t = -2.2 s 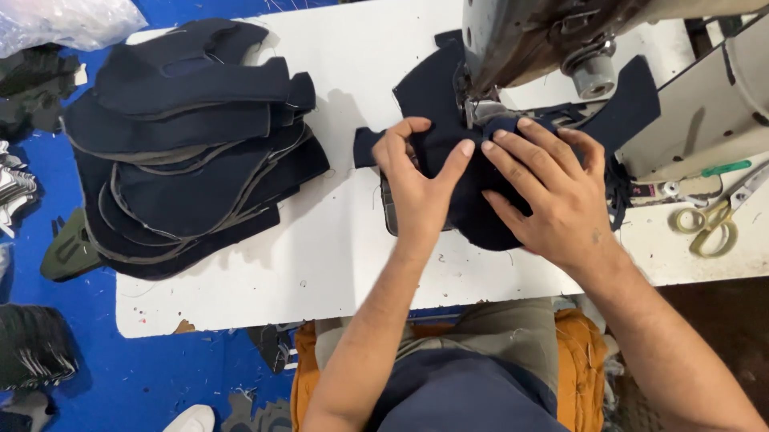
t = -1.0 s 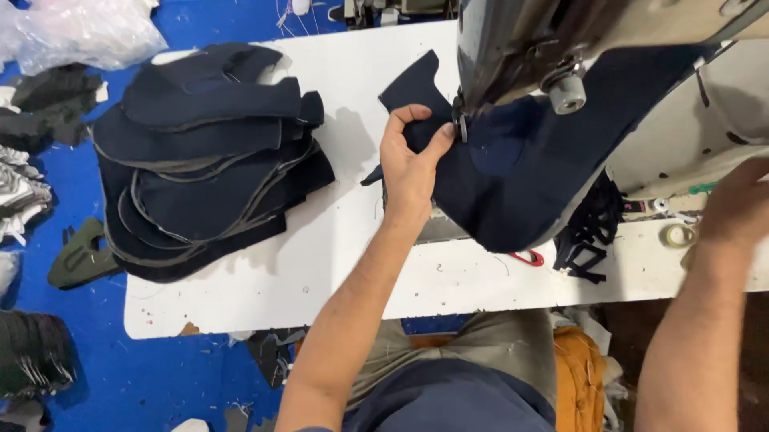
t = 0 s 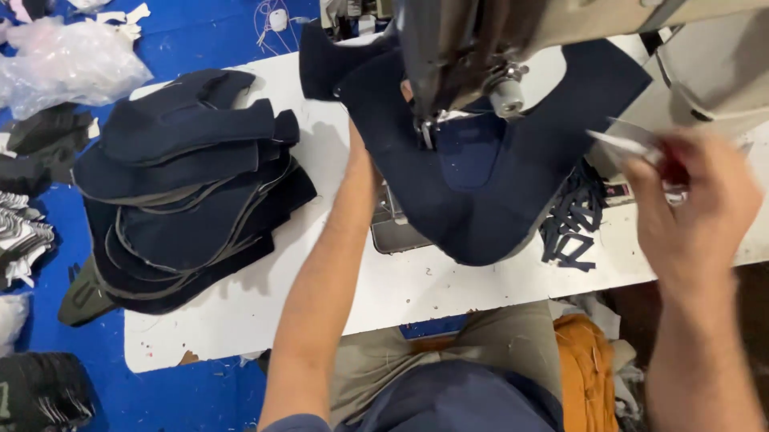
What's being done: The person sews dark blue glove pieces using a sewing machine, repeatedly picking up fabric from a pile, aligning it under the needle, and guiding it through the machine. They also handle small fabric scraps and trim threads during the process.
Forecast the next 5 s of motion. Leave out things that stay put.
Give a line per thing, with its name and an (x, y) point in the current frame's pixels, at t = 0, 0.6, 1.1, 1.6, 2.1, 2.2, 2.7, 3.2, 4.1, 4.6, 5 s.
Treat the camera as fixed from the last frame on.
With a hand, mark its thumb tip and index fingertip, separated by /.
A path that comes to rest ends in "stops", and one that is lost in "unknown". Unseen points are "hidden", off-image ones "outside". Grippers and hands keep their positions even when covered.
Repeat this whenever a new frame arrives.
dark blue U-shaped fabric piece: (475, 198) (475, 198) (475, 198) (475, 198) (475, 198) (475, 198) (475, 198) (475, 198) (475, 198) (447, 197) (443, 203)
dark blue U-shaped fabric piece: (330, 60) (362, 21) (358, 61) hidden hidden hidden hidden hidden hidden hidden hidden
red thread snips: (649, 154) (602, 192) (582, 209) (521, 258) stops
small dark fabric strip: hidden hidden hidden hidden (458, 274) (451, 274) (450, 273) (454, 265) (402, 212) (415, 159) (414, 160)
left hand: (383, 105)/(404, 106) (389, 36)/(407, 54) (387, 184)/(383, 168) (400, 259)/(391, 244) (450, 279)/(446, 271) (445, 278)/(443, 273) (440, 277)/(436, 272) (447, 283)/(451, 269) (390, 218)/(387, 214) (409, 164)/(406, 163) (406, 163)/(404, 163)
right hand: (623, 159)/(646, 148) (482, 80)/(478, 47) (577, 216)/(578, 216) (534, 166)/(538, 158) (468, 281)/(470, 270) (469, 278)/(469, 273) (464, 274)/(460, 277) (465, 275)/(461, 274) (516, 192)/(510, 171) (441, 187)/(433, 167) (436, 185)/(423, 162)

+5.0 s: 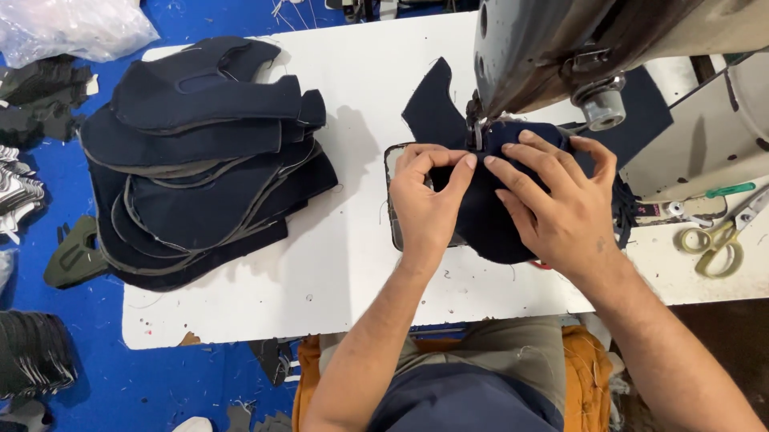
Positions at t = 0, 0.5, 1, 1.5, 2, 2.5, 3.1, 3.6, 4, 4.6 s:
dark blue U-shaped fabric piece: (487, 202) (489, 200) (521, 181) (512, 198) (512, 198) (512, 198) (512, 198) (512, 198) (512, 198) (498, 200)
small dark fabric strip: hidden hidden hidden hidden hidden (484, 282) (488, 275) (483, 279) (482, 283) (490, 180)
left hand: (470, 159)/(466, 159) (467, 150)/(439, 132) (478, 136)/(450, 119) (432, 225)/(420, 204) (436, 272)/(429, 263) (475, 281)/(474, 278) (486, 287)/(486, 273) (479, 281)/(478, 274) (476, 286)/(476, 280) (475, 189)/(468, 188)

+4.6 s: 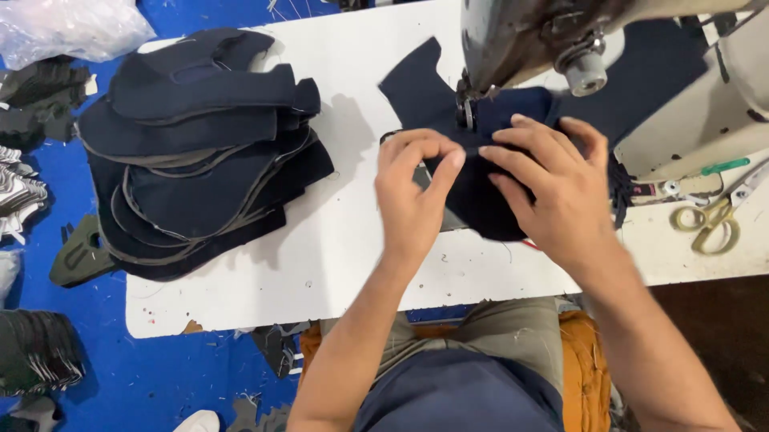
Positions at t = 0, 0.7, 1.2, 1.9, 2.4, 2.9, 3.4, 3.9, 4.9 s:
dark blue U-shaped fabric piece: (483, 174) (472, 176) (472, 174) (508, 163) (503, 168) stops
small dark fabric strip: hidden hidden hidden hidden hidden (600, 204) (480, 257) (480, 247) (443, 220)
left hand: (457, 160)/(450, 159) (455, 143)/(448, 142) (452, 130)/(430, 117) (467, 127)/(444, 115) (421, 256)/(409, 239) (435, 258)/(429, 248) (471, 258)/(468, 252) (472, 267)/(481, 252) (437, 223)/(435, 217)
right hand: (509, 175)/(500, 150) (489, 174)/(476, 143) (495, 162)/(478, 132) outside (575, 178)/(573, 155) (581, 195)/(584, 184) (491, 263)/(492, 256) (489, 259)/(481, 254) (608, 179)/(605, 179)

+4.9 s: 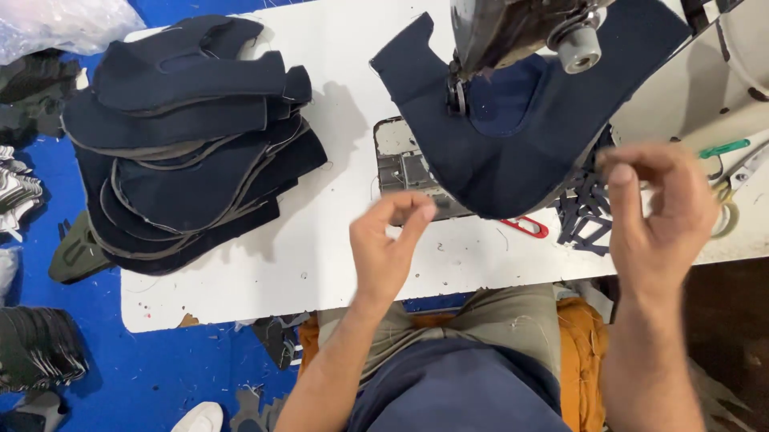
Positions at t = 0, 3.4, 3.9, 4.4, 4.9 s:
dark blue U-shaped fabric piece: (178, 74) (178, 74) (134, 75) (444, 282) (476, 272)
left hand: (433, 209)/(431, 203) (356, 59)/(335, 83) (145, 98)/(98, 80) (397, 297)/(381, 269) (248, 211)/(250, 203)

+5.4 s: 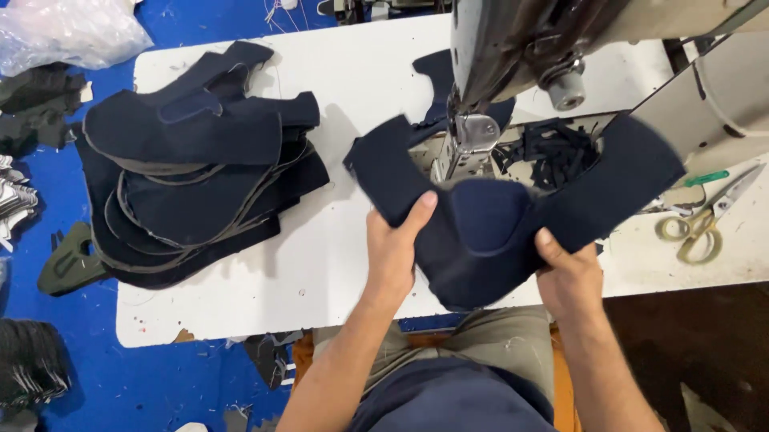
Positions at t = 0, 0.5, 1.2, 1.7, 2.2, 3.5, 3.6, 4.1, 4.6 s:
dark blue U-shaped fabric piece: (481, 258) (487, 214) (487, 214) (487, 214) (487, 214) (487, 214) (478, 198) (461, 199) (460, 206)
small dark fabric strip: hidden hidden (593, 227) (459, 287) (464, 277) (427, 207) (451, 160) stops
left hand: (432, 200)/(429, 195) (371, 199)/(398, 196) (397, 262)/(396, 263) (449, 289)/(446, 283) (456, 280)/(457, 272) (414, 204)/(410, 194) (438, 168)/(434, 165) (443, 165)/(441, 161) (444, 163)/(440, 162)
right hand: (538, 237)/(552, 196) (606, 192)/(580, 181) (580, 218)/(586, 216) (477, 281)/(472, 275) (473, 275)/(468, 275) (522, 205)/(514, 186) (482, 178)/(478, 152) (468, 193)/(467, 167) (467, 192)/(458, 163)

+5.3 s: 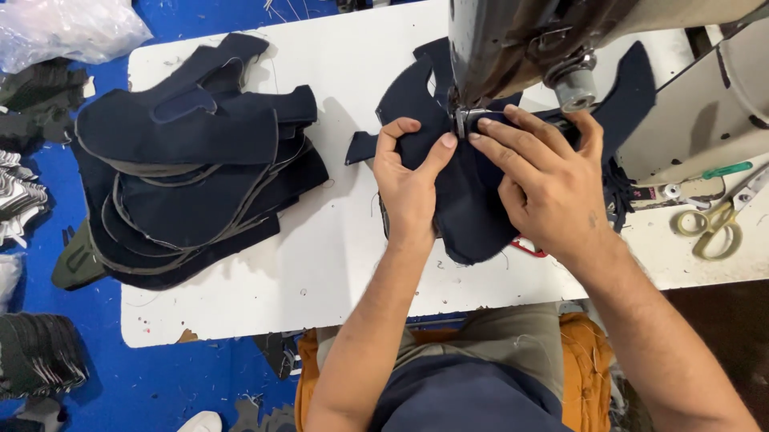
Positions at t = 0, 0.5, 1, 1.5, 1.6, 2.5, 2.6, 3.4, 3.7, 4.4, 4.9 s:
dark blue U-shaped fabric piece: (363, 146) (363, 146) (368, 107) (373, 75) (397, 42) (376, 9) (377, 4) hidden hidden hidden hidden
dark blue U-shaped fabric piece: (475, 192) (499, 191) stops
red thread snips: (526, 247) (526, 247) (526, 247) (666, 214) (724, 186) hidden hidden (534, 260) stops
small dark fabric strip: hidden hidden hidden hidden hidden hidden hidden hidden (591, 189) (484, 273) (483, 262)
left hand: (449, 134)/(420, 124) (451, 134)/(422, 123) (446, 151)/(425, 136) (424, 100)/(429, 103) (429, 83)/(434, 86) (409, 38)/(403, 22) (415, 34)/(412, 19) (418, 244)/(408, 229) (417, 244)/(414, 236) (476, 276)/(475, 268) (478, 275)/(481, 266)
right hand: (512, 165)/(478, 136) (734, 150)/(728, 116) (752, 190)/(764, 167) (645, 213)/(639, 207) (672, 176)/(677, 175) (566, 84)/(580, 60) (512, 94)/(514, 69) (568, 171)/(580, 157) (581, 185)/(586, 178) (497, 278)/(498, 271) (489, 271)/(481, 265)

